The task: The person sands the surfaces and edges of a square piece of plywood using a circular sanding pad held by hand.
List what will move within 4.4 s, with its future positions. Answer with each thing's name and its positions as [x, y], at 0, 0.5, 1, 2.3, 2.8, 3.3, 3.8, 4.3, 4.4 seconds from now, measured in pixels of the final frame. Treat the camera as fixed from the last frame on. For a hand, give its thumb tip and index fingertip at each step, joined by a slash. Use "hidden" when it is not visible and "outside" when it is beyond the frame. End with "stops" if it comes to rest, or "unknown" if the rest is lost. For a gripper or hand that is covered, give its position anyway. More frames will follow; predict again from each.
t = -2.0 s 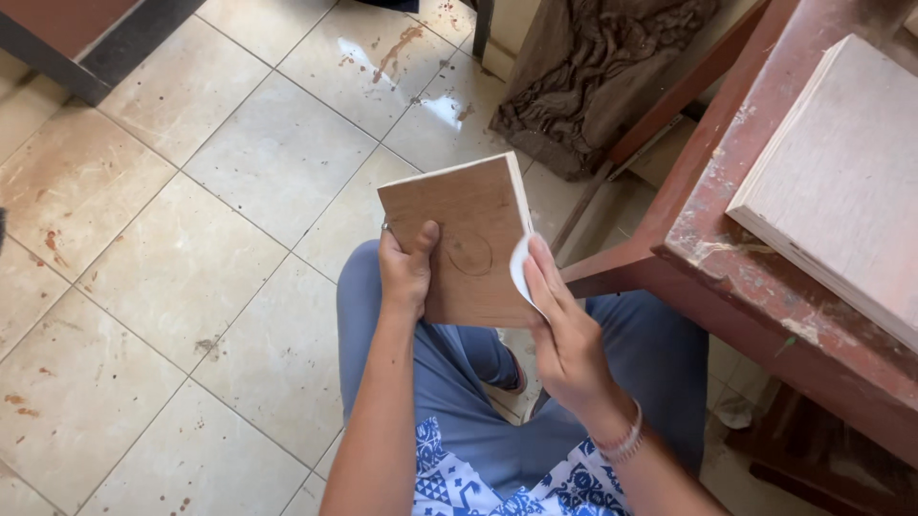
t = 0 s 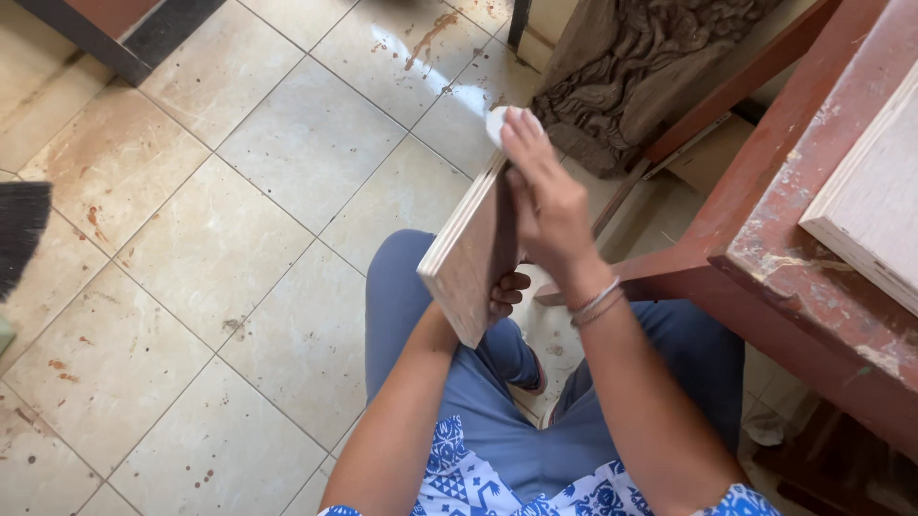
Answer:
small square plywood board: [470, 251] [491, 209] [464, 262] [500, 277] [513, 237] [501, 238] [491, 287] [507, 262] [503, 296]
round sanding pad: [502, 129] [423, 241] [499, 152] [539, 197] [470, 319] [445, 322] [520, 198] [436, 389] [496, 232]
left hand: [501, 281]/[500, 293] [521, 250]/[511, 269] [488, 244]/[502, 250] [497, 245]/[508, 261] [498, 232]/[512, 272] [494, 245]/[508, 250] [504, 269]/[507, 269] [489, 221]/[517, 244] [493, 225]/[519, 245]
right hand: [497, 197]/[474, 157] [464, 247]/[440, 203] [506, 212]/[485, 174] [519, 297]/[499, 260] [506, 325]/[480, 287] [497, 317]/[461, 287] [507, 311]/[483, 263] [482, 353]/[447, 319] [499, 303]/[478, 269]

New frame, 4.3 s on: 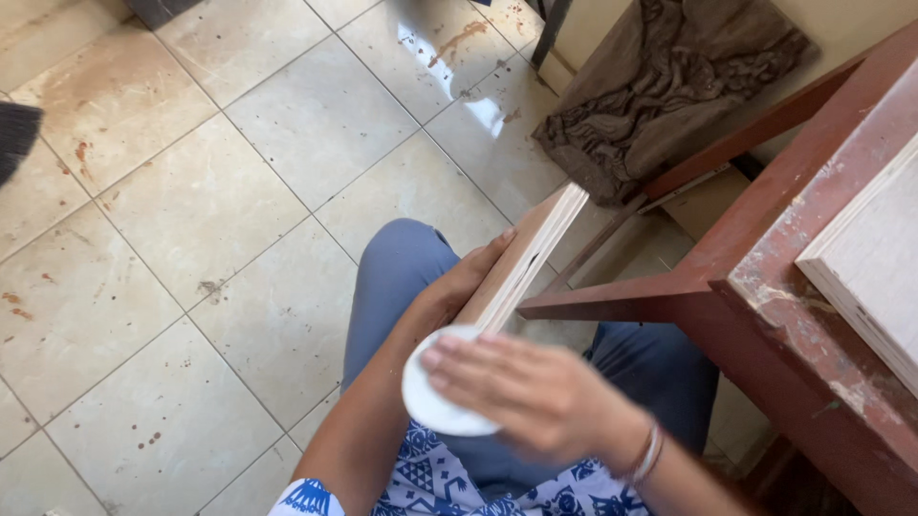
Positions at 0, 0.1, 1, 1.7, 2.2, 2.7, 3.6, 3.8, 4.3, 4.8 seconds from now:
small square plywood board: [516, 272] [506, 305] [521, 278] [485, 327] [517, 292] [499, 316] [505, 300] [482, 321] [507, 293] [504, 299]
round sanding pad: [452, 380] [535, 238] [490, 364] [551, 280] [469, 389] [573, 258] [464, 410] [566, 260] [490, 372] [552, 312]
left hand: [508, 230]/[528, 257] [510, 234]/[529, 258] [518, 244]/[536, 254] [525, 241]/[543, 247] [514, 234]/[533, 250] [515, 235]/[530, 256] [513, 239]/[529, 254] [513, 241]/[531, 253] [507, 244]/[528, 248] [494, 230]/[503, 230]
right hand: [500, 352]/[474, 314] [524, 307]/[511, 270] [536, 349]/[504, 309] [558, 322]/[525, 283] [527, 396]/[491, 345] [547, 337]/[531, 288] [539, 389]/[480, 360] [548, 343]/[512, 292] [521, 388]/[495, 337] [544, 347]/[549, 301]

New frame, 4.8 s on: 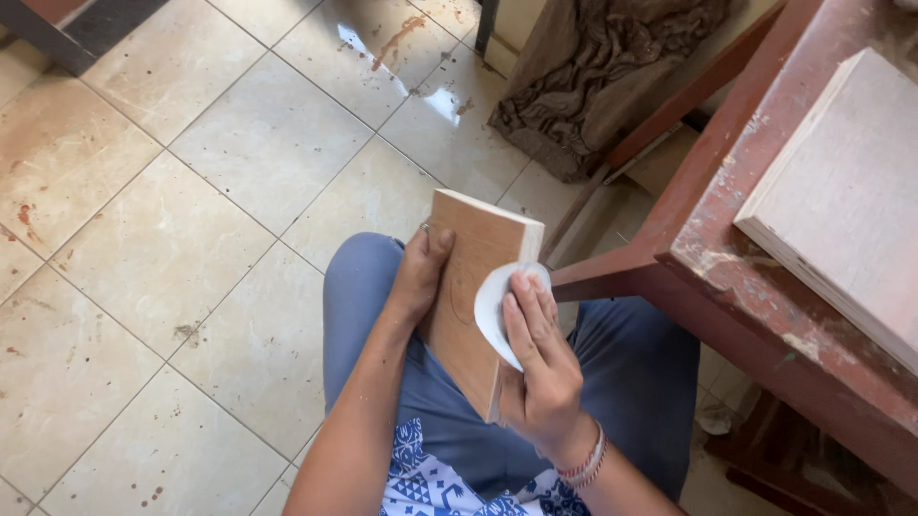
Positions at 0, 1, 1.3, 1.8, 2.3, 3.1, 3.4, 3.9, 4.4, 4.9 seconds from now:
small square plywood board: [470, 298] [465, 265] [481, 281] [465, 263] [490, 299] [441, 250] [455, 284] [467, 280] [441, 232] [414, 221]
round sanding pad: [508, 311] [502, 229] [544, 200] [505, 211] [558, 211] [482, 314] [483, 272] [517, 198] [507, 363] [564, 337]
left hand: [447, 232]/[460, 228] [434, 222]/[435, 222] [452, 226]/[442, 227] [437, 210]/[441, 216] [461, 223]/[463, 228] [397, 197]/[432, 208] [423, 208]/[447, 210] [432, 221]/[434, 220] [383, 192]/[414, 197] [382, 195]/[426, 219]
right hand: [506, 348]/[503, 300] [513, 275]/[515, 220] [541, 254]/[543, 196] [519, 267]/[517, 210] [555, 265]/[562, 204] [485, 351]/[479, 301] [499, 303]/[490, 256] [519, 252]/[520, 192] [519, 388]/[504, 342] [561, 379]/[564, 332]

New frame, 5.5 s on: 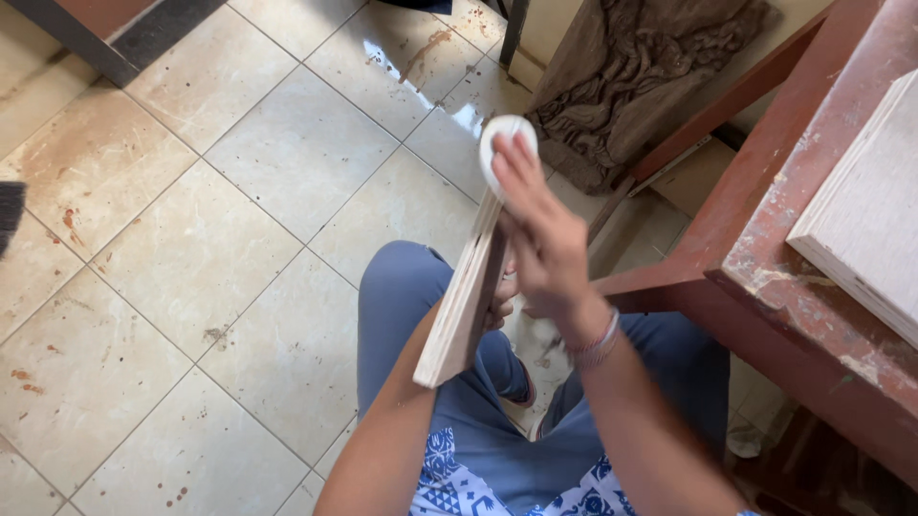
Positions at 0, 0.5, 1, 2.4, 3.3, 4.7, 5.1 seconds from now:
small square plywood board: [466, 294] [495, 222] [494, 240] [487, 243] [468, 292] [480, 270] [487, 275]
round sanding pad: [508, 155] [438, 243] [416, 290] [571, 226] [525, 258] [512, 246] [521, 251]
left hand: [490, 265]/[509, 269] [482, 275]/[504, 272] [471, 273]/[496, 270] [427, 216]/[432, 219] [474, 293]/[423, 243] [479, 288]/[432, 269] [485, 291]/[442, 283]
right hand: [497, 238]/[473, 200] [454, 269]/[425, 237] [461, 299]/[425, 263] [546, 245]/[560, 256] [522, 275]/[506, 238] [521, 262]/[510, 228] [528, 268]/[516, 234]

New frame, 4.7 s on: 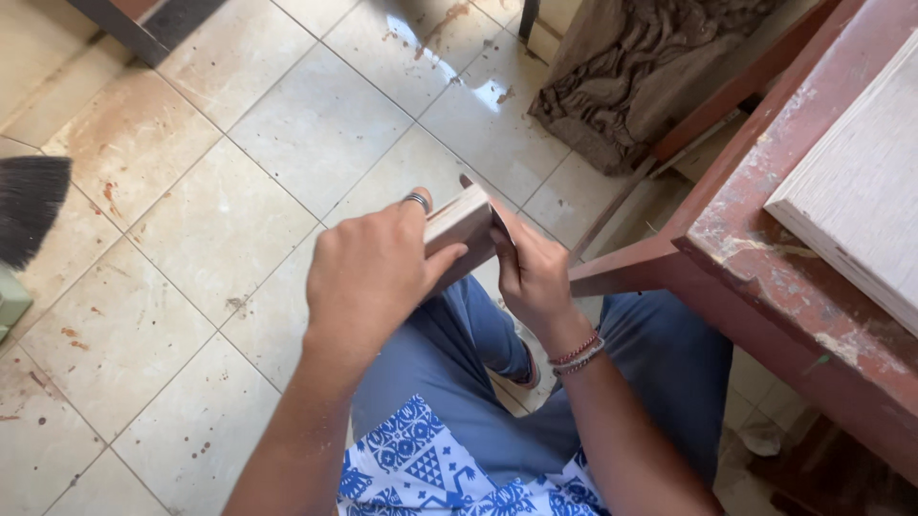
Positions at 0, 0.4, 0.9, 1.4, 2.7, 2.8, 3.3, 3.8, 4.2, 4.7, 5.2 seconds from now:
small square plywood board: [459, 236] [466, 242] [465, 241] [465, 237] [460, 253] [446, 252] [394, 289] [404, 281] [422, 257] [410, 259] [412, 262]
round sanding pad: [488, 212] [496, 217] [498, 225] [501, 212] [495, 238] [503, 261] [521, 211] [438, 263] [531, 208] [506, 231] [535, 239]
left hand: [458, 255]/[411, 235] [463, 258]/[420, 249] [461, 257]/[418, 243] [464, 260]/[417, 247] [457, 268]/[408, 249] [444, 264]/[388, 250] [377, 311]/[308, 324] [418, 285]/[366, 280] [420, 266]/[353, 263] [406, 266]/[335, 263] [404, 290]/[332, 302]
right hand: [497, 229]/[486, 194] [503, 235]/[492, 200] [506, 239]/[494, 202] [508, 239]/[497, 204] [502, 246]/[494, 215] [509, 267]/[500, 258] [523, 240]/[515, 202] [461, 279]/[439, 238] [525, 223]/[516, 205] [507, 242]/[497, 215] [524, 253]/[507, 227]

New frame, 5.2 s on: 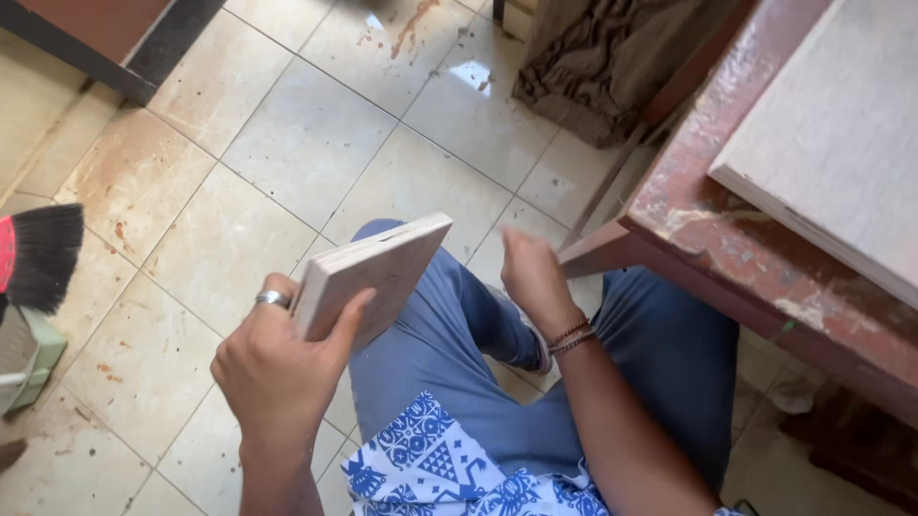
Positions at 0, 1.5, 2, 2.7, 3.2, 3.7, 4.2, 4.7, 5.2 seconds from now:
small square plywood board: [373, 280] [382, 275] [391, 272] [321, 317] [391, 305] [419, 295] [421, 298] [417, 306] [420, 298]
round sanding pad: [506, 238] [497, 243] [493, 245] [499, 226] [497, 258] [535, 248] [536, 251] [530, 264] [509, 232]
left hand: [367, 309]/[298, 329] [372, 294]/[301, 308] [382, 293]/[313, 307] [299, 346]/[256, 350] [298, 308]/[318, 296] [333, 304]/[318, 286] [353, 313]/[345, 293] [394, 323]/[378, 293] [352, 284]/[352, 272]
right hand: [496, 253]/[477, 230] [496, 260]/[472, 233] [497, 258]/[470, 232] [509, 245]/[494, 225] [474, 259]/[468, 240] [504, 260]/[503, 233] [509, 259]/[506, 238] [497, 276]/[496, 257] [509, 227]/[494, 222]

